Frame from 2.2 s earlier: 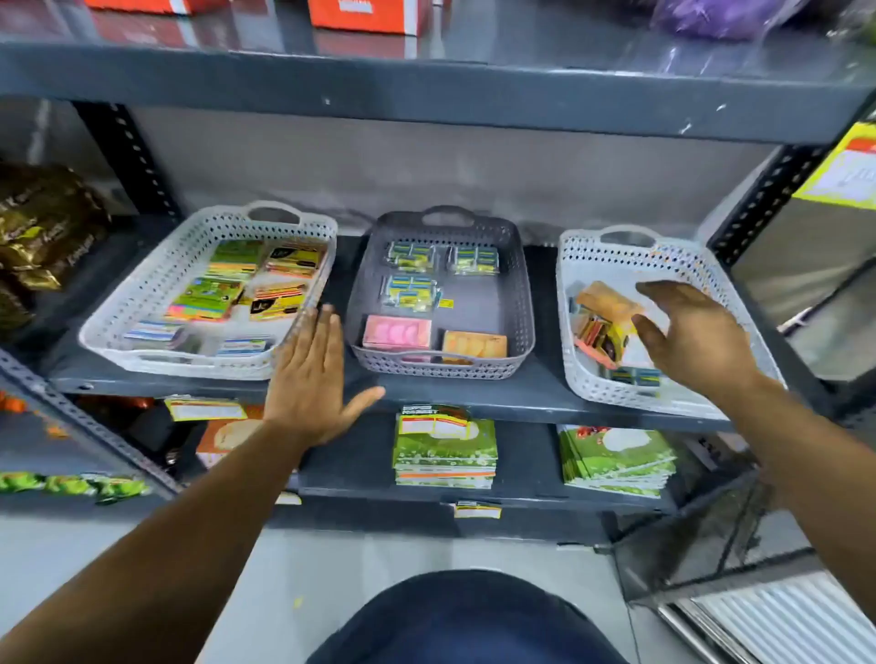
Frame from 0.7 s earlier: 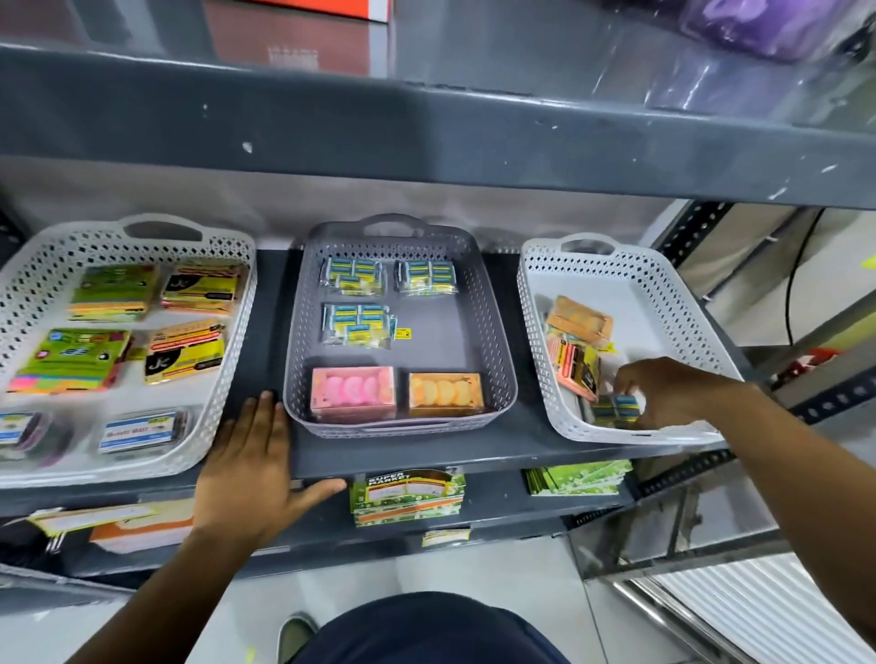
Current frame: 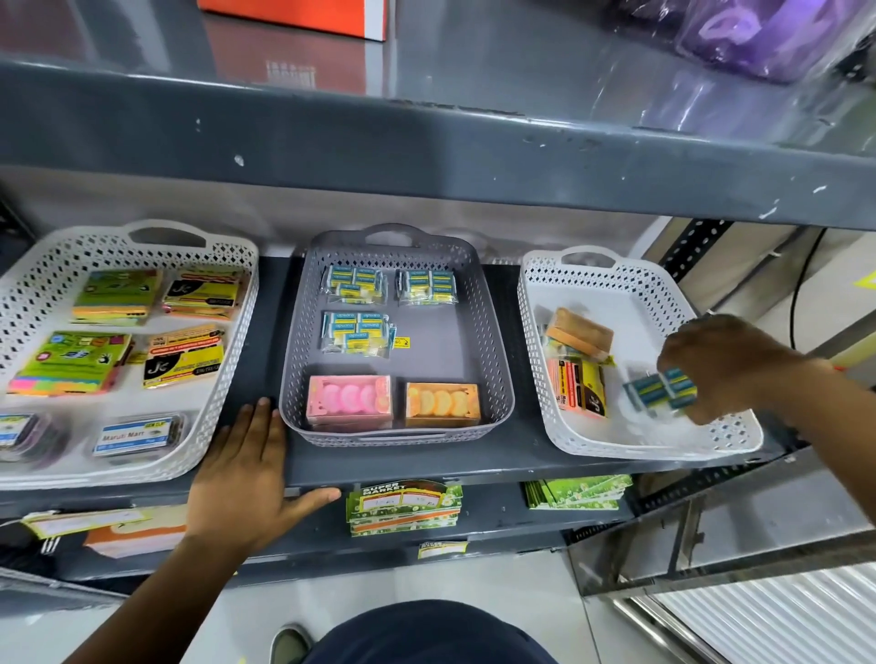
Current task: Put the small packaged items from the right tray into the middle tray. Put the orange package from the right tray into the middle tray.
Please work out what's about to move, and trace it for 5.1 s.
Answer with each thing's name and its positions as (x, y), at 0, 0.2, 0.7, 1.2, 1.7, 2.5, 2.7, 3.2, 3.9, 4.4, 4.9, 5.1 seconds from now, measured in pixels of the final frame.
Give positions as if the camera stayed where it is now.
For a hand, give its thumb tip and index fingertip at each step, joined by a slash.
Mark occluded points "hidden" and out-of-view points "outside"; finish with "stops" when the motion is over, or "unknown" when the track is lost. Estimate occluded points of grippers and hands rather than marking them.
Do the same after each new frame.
blue and yellow eraser pack: (660, 392) (623, 329) (426, 335) (433, 331) (435, 332) (435, 332) (435, 332) hidden hidden hidden hidden hidden
blue and yellow eraser pack: hidden hidden hidden hidden (560, 347) (570, 331) (577, 274) (431, 328) stops
right hand: (695, 417)/(665, 375) (644, 364)/(637, 327) (440, 357)/(445, 321) (441, 344)/(441, 309) (579, 355)/(572, 348) (592, 357)/(581, 313) (580, 310)/(581, 260) (449, 345)/(434, 298) (581, 314)/(573, 271) (636, 402)/(678, 388) (635, 408)/(681, 398) (618, 401)/(647, 352)

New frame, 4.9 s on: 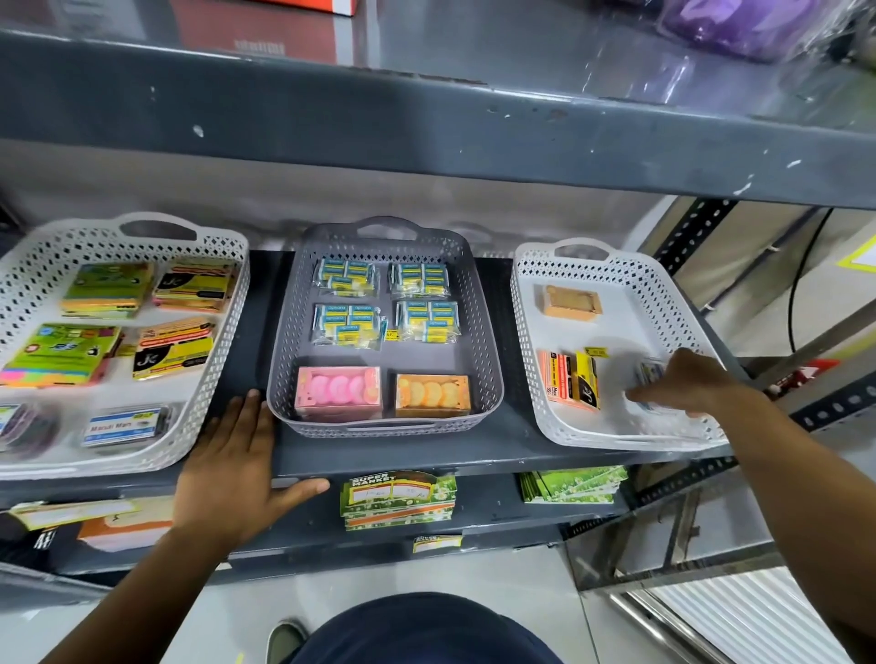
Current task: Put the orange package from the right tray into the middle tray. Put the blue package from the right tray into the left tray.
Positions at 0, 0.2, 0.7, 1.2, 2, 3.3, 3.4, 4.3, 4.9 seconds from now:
orange box: (571, 303) (571, 303) (570, 303) (566, 301) (441, 387) (432, 390) stops
clear case with blue label: (652, 376) (652, 376) (652, 376) (652, 376) (652, 376) (646, 370) (648, 359) (237, 297) (110, 403)
left hand: (323, 480)/(261, 414) (323, 481)/(260, 415) (323, 478)/(261, 416) (322, 477)/(259, 415) (323, 478)/(262, 407) (309, 532)/(250, 471) (308, 531)/(251, 471) (258, 483)/(245, 482) (258, 479)/(253, 471)
right hand: (626, 399)/(672, 389) (609, 392)/(638, 343) (581, 336)/(583, 295) (580, 307)/(587, 295) (456, 402)/(460, 360) (646, 397)/(635, 365) (640, 367)/(641, 349) (261, 288)/(260, 284) (143, 381)/(149, 380)

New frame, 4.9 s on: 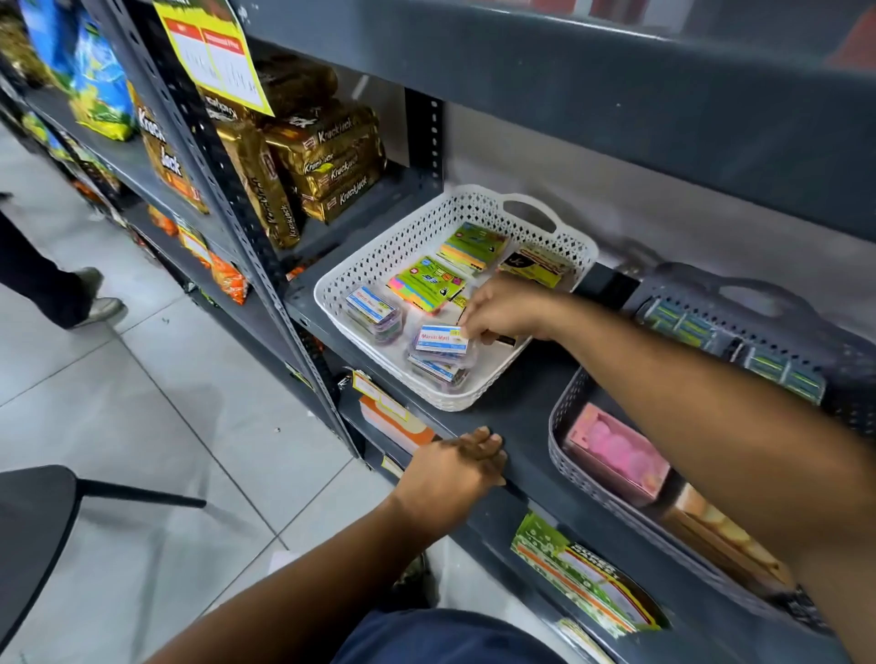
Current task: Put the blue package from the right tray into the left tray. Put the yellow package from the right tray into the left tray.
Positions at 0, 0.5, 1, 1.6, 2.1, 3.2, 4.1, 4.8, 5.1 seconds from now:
yellow and black sticky note pack: outside outside outside outside outside outside outside (566, 277) (492, 302)
left hand: (499, 473)/(495, 460) (493, 494)/(496, 463) (495, 486)/(495, 464) (490, 475)/(480, 451) (512, 487)/(497, 464) (513, 483)/(500, 464) (504, 480)/(491, 461) (494, 470)/(483, 463) (492, 468)/(478, 463)
right hand: (467, 337)/(469, 337) (466, 350)/(469, 354) (550, 288)/(545, 284) outside outside outside outside (582, 272)/(576, 249) (507, 292)/(506, 285)

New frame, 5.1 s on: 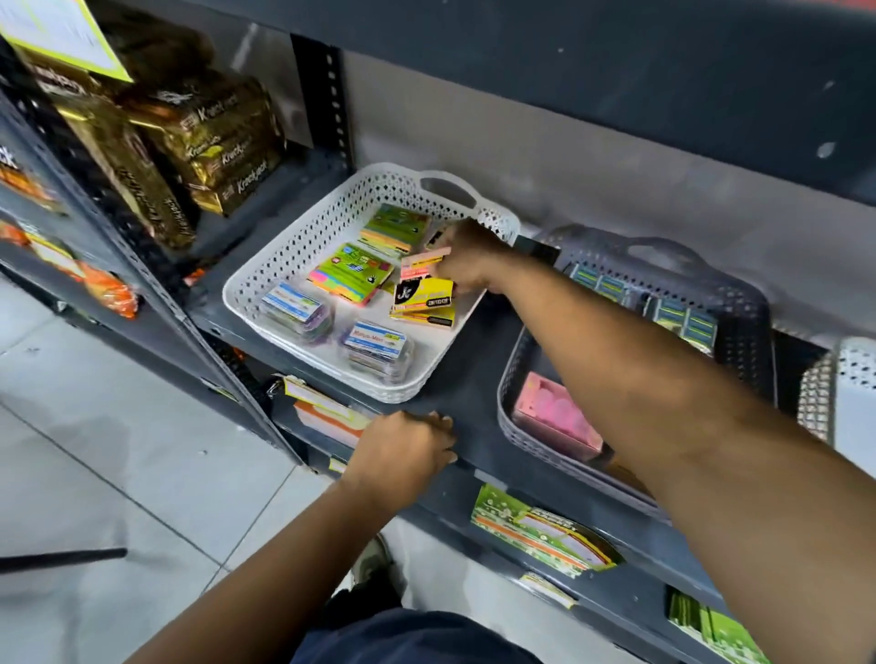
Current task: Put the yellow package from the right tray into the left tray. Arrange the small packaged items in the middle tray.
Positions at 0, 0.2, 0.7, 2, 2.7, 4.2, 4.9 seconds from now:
blue and yellow eraser pack: (601, 285) (601, 285) (601, 285) (601, 285) (601, 285) (584, 281) (596, 290)
left hand: (448, 453)/(433, 450) (448, 451)/(433, 452) (446, 458)/(435, 450) (402, 473)/(420, 461) (433, 452)/(429, 452) (411, 473)/(422, 458) (406, 469)/(413, 460)
right hand: (439, 273)/(436, 265) (446, 275)/(444, 274) (422, 317)/(434, 287) (434, 321)/(437, 256) (604, 443)/(582, 370) (594, 302)/(594, 273) (668, 332)/(695, 277)

